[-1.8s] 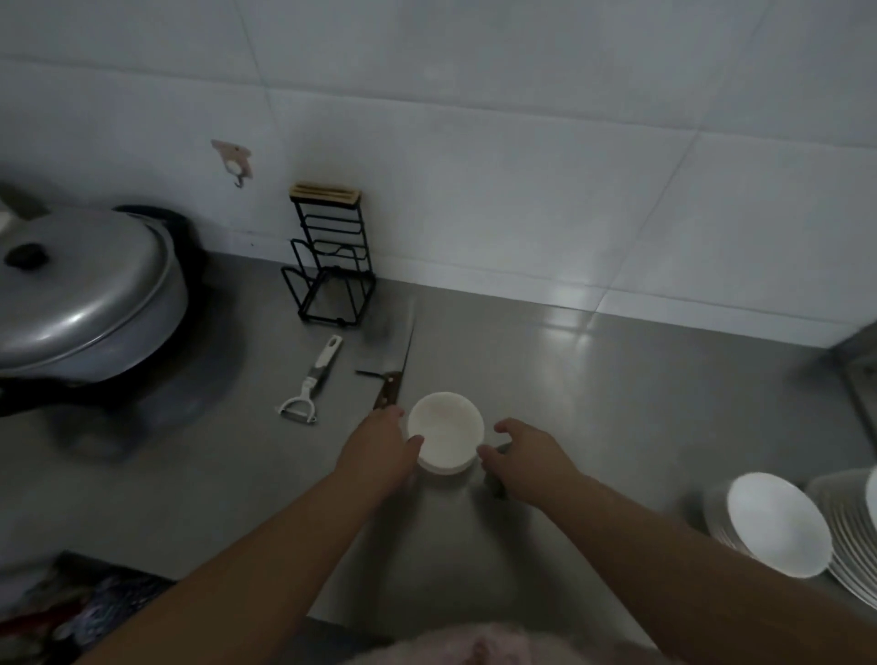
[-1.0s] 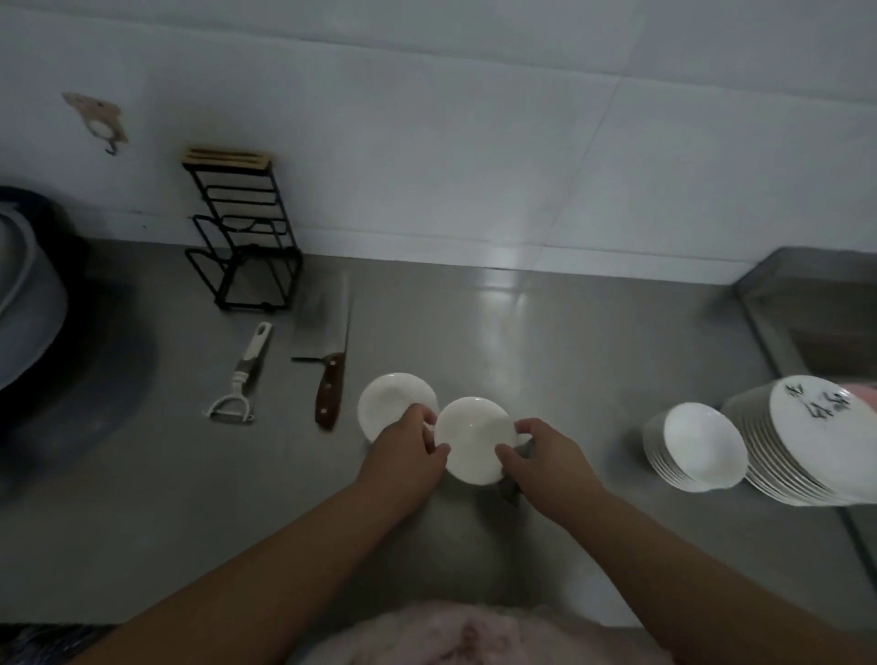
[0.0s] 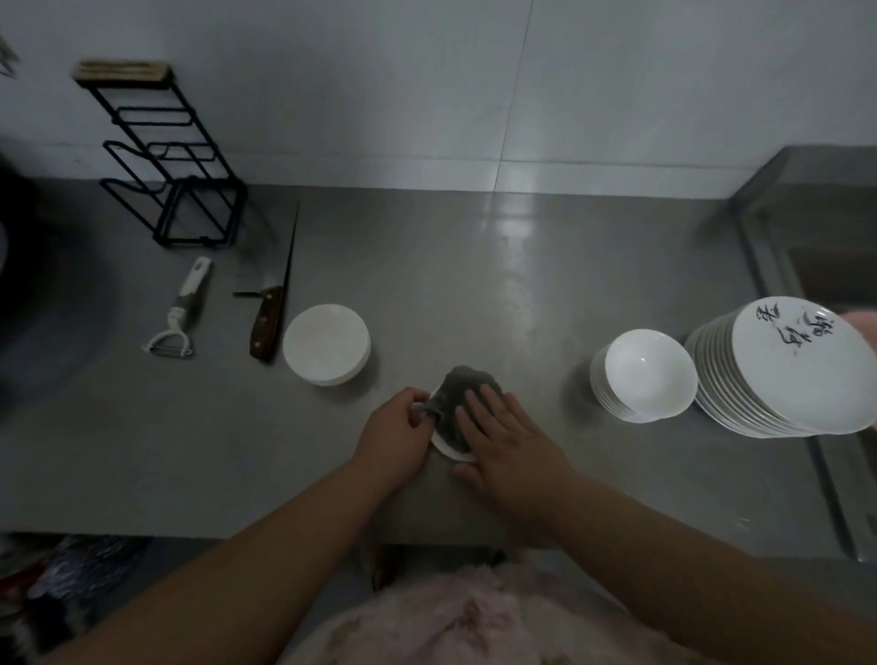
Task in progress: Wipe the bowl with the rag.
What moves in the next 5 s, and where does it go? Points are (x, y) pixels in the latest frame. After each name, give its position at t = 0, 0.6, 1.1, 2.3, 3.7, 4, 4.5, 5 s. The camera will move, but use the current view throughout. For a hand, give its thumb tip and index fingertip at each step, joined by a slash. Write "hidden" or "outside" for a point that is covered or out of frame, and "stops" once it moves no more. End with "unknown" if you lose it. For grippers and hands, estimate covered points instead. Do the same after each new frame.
small white bowl: (454, 431) (463, 416) (469, 419) (491, 415) (507, 305) (490, 279) (500, 294) (515, 316)
gray rag: (460, 399) (473, 408) (473, 407) (492, 408) (542, 357) (571, 344) (549, 270) (547, 280)
left hand: (433, 412)/(435, 406) (436, 412)/(444, 396) (444, 393)/(444, 385) (458, 399)/(462, 395) (453, 292)/(463, 300) (440, 269)/(456, 250) (468, 305)/(475, 274) (502, 294)/(514, 274)
right hand: (453, 464)/(463, 415) (478, 467)/(486, 431) (468, 476)/(471, 425) (480, 458)/(469, 424) (558, 291)/(552, 283) (597, 267)/(579, 265) (572, 283)/(555, 241) (567, 291)/(546, 253)

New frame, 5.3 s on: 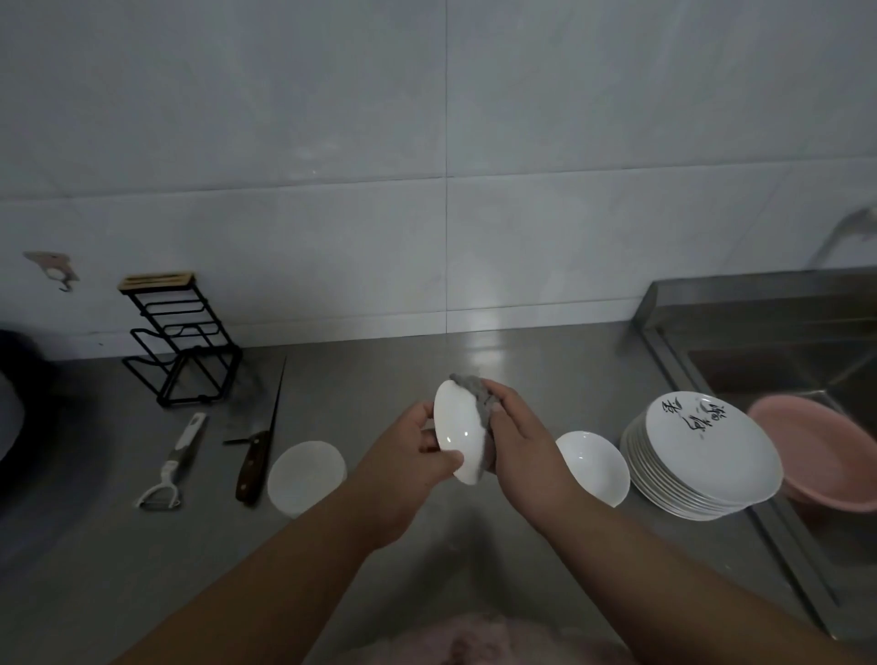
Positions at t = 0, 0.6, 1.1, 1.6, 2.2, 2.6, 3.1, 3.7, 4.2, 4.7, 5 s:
small white bowl: (459, 431) (475, 414) (469, 411) (481, 429) (488, 426) (494, 426) (585, 467) (642, 491) (601, 472) (597, 466) (577, 464)
gray rag: (481, 407) (503, 399) (494, 405) (503, 402) (513, 418) (519, 500) (641, 546) (686, 536) (645, 474) (645, 467) (581, 452)
left hand: (460, 448)/(458, 408) (468, 433)/(465, 393) (471, 439)/(468, 393) (477, 434)/(466, 396) (485, 461)/(484, 407) (485, 460)/(489, 434) (545, 462)/(559, 444) (595, 474)/(600, 459) (565, 470)/(561, 454) (558, 463)/(548, 445) (482, 455)/(472, 439)
right hand: (494, 400)/(473, 380) (508, 400)/(494, 373) (501, 406)/(492, 369) (516, 408)/(502, 376) (524, 411)/(502, 390) (515, 459)/(495, 484) (639, 516)/(611, 490) (674, 471)/(668, 507) (627, 469)/(639, 480) (623, 459)/(644, 474) (563, 445)/(574, 439)

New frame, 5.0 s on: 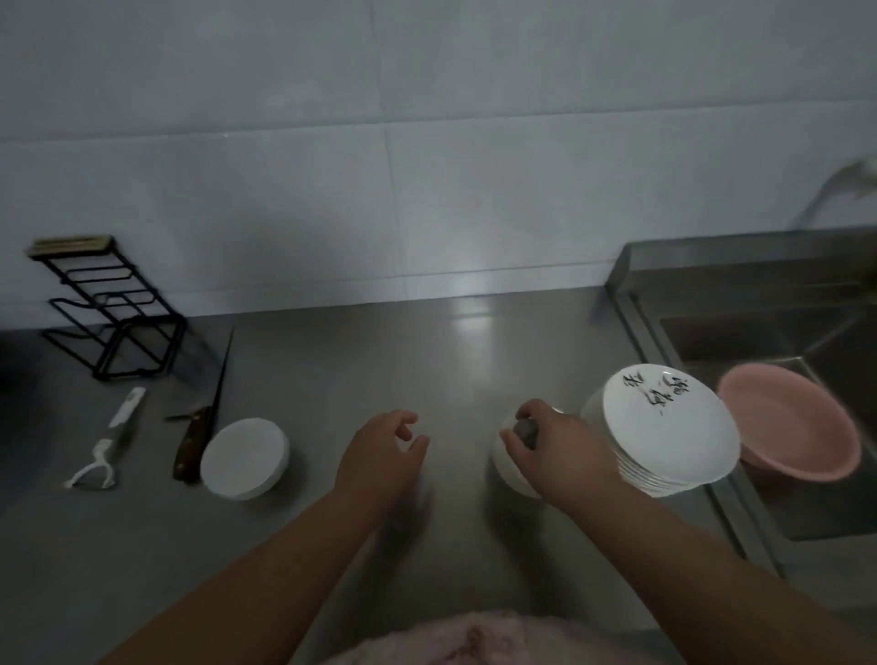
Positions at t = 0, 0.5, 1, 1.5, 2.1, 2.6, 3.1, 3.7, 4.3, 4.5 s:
small white bowl: (244, 457) (249, 456) (252, 454) (347, 485) (384, 505) (382, 510) (389, 510) (392, 502) (394, 510) (397, 510)
gray rag: (525, 432) (322, 461) (280, 474) (384, 490) (431, 491) (363, 487) (385, 512) (379, 504) (401, 492) (402, 495)
left hand: (423, 434)/(416, 417) (211, 469)/(195, 450) (211, 467)/(198, 449) (302, 491)/(304, 464) (349, 511)/(350, 492) (351, 512)/(354, 495) (355, 510)/(364, 496) (361, 494)/(355, 493) (367, 505)/(363, 492) (367, 490)/(371, 491)
right hand: (506, 426)/(520, 418) (297, 463)/(313, 441) (261, 465)/(284, 437) (363, 489)/(378, 477) (411, 489)/(429, 471) (356, 556)/(375, 494) (385, 553)/(395, 521) (376, 580)/(379, 518) (384, 571)/(400, 512) (387, 571)/(402, 517)

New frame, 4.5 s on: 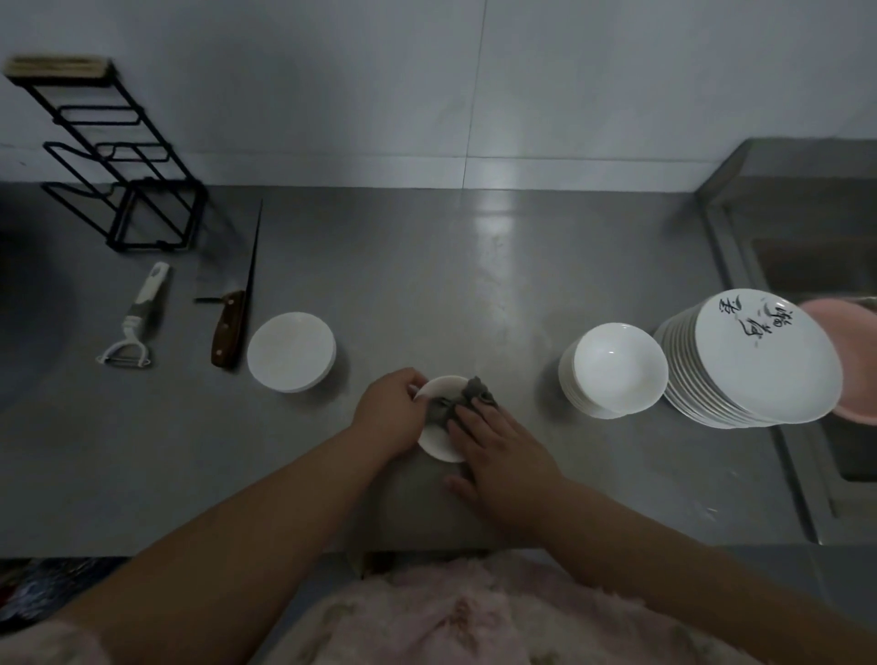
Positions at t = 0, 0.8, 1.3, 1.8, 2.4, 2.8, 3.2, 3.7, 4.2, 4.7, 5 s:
small white bowl: (449, 417) (460, 407) (456, 423) (453, 427) (462, 418) (458, 406) (455, 360) (475, 304) (440, 274) (467, 276) (479, 263)
gray rag: (459, 403) (451, 415) (451, 426) (450, 425) (445, 435) (470, 424) (502, 411) (524, 348) (511, 285) (518, 225) (553, 223)
left hand: (422, 395)/(427, 396) (435, 427)/(421, 418) (420, 423)/(414, 431) (417, 420)/(414, 419) (433, 431)/(428, 419) (421, 403)/(418, 396) (418, 356)/(411, 348) (428, 306)/(428, 300) (404, 295)/(410, 266) (433, 285)/(447, 253) (434, 267)/(454, 232)
right hand: (445, 475)/(456, 424) (444, 457)/(441, 429) (462, 480)/(448, 458) (466, 477)/(452, 463) (450, 478)/(441, 451) (482, 415)/(510, 437) (503, 333)/(489, 356) (522, 267)/(508, 269) (559, 252)/(508, 258) (519, 240)/(512, 175) (533, 234)/(531, 161)

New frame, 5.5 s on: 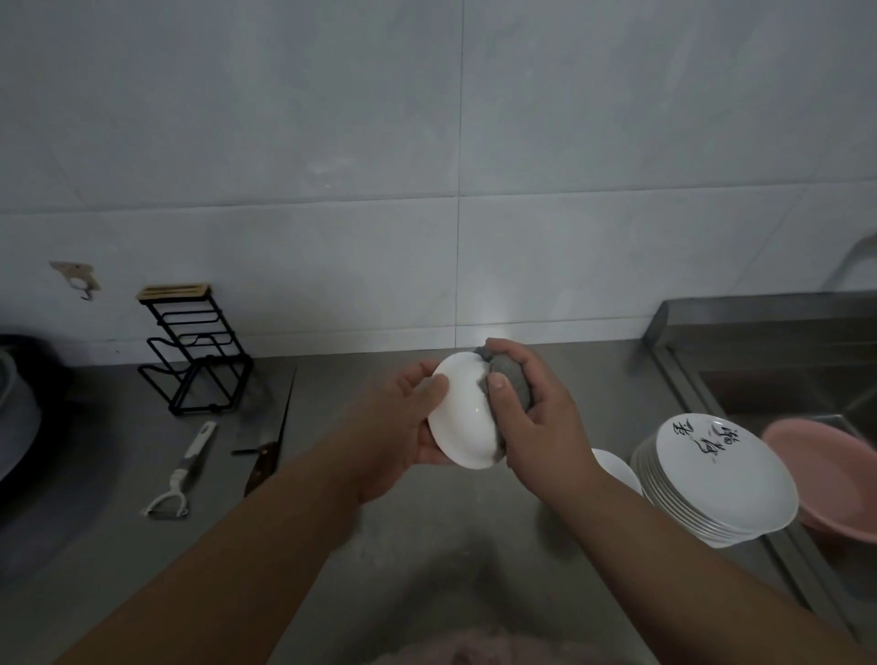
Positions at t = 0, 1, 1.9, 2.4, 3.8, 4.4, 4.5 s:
small white bowl: (465, 410) (482, 411) (472, 398) (509, 400) (605, 486) (603, 488) (598, 487)
gray rag: (507, 381) (523, 387) (515, 391) (560, 516) (660, 494) (542, 512) (522, 515)
left hand: (440, 377)/(456, 372) (489, 431)/(485, 383) (475, 414)/(470, 382) (488, 415)/(496, 397) (580, 488)/(579, 457) (572, 487)/(553, 452) (558, 484)/(542, 456)
right hand: (494, 378)/(488, 348) (519, 373)/(515, 341) (516, 373)/(511, 358) (536, 448)/(539, 497) (643, 506)/(634, 469) (634, 488)/(636, 460) (617, 483)/(619, 456)

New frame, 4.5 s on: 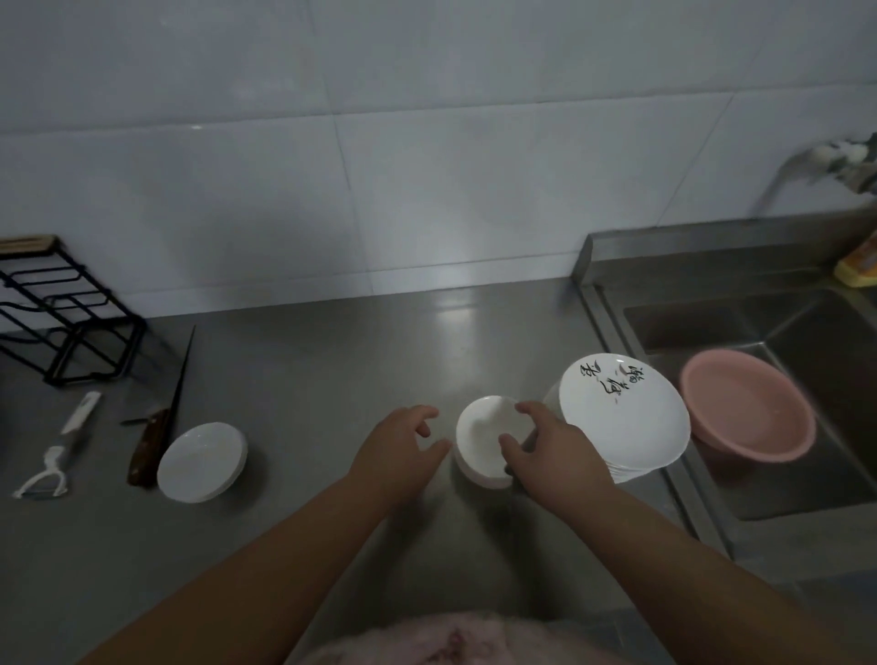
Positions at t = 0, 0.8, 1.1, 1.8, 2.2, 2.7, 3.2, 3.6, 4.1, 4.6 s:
small white bowl: (201, 462) (207, 460) (215, 461) (303, 488) (340, 510) (333, 512) (337, 506) (335, 510) (341, 509) (345, 513)
gray rag: (414, 470) (260, 504) (239, 489) (327, 504) (374, 519) (329, 494) (325, 512) (353, 488) stops
left hand: (449, 437)/(437, 409) (165, 478)/(148, 461) (168, 477)/(162, 456) (258, 502)/(255, 473) (302, 525)/(300, 492) (301, 527)/(300, 501) (296, 523)/(305, 502) (297, 533)/(302, 510) (304, 505)/(306, 500) (312, 495)/(308, 494)
right hand: (504, 434)/(513, 405) (232, 466)/(259, 430) (216, 475)/(243, 441) (301, 495)/(329, 461) (350, 514)/(371, 485) (327, 537)/(341, 501) (312, 585)/(321, 517) (330, 577)/(357, 502) (327, 563)/(352, 503) (328, 560)/(355, 507)

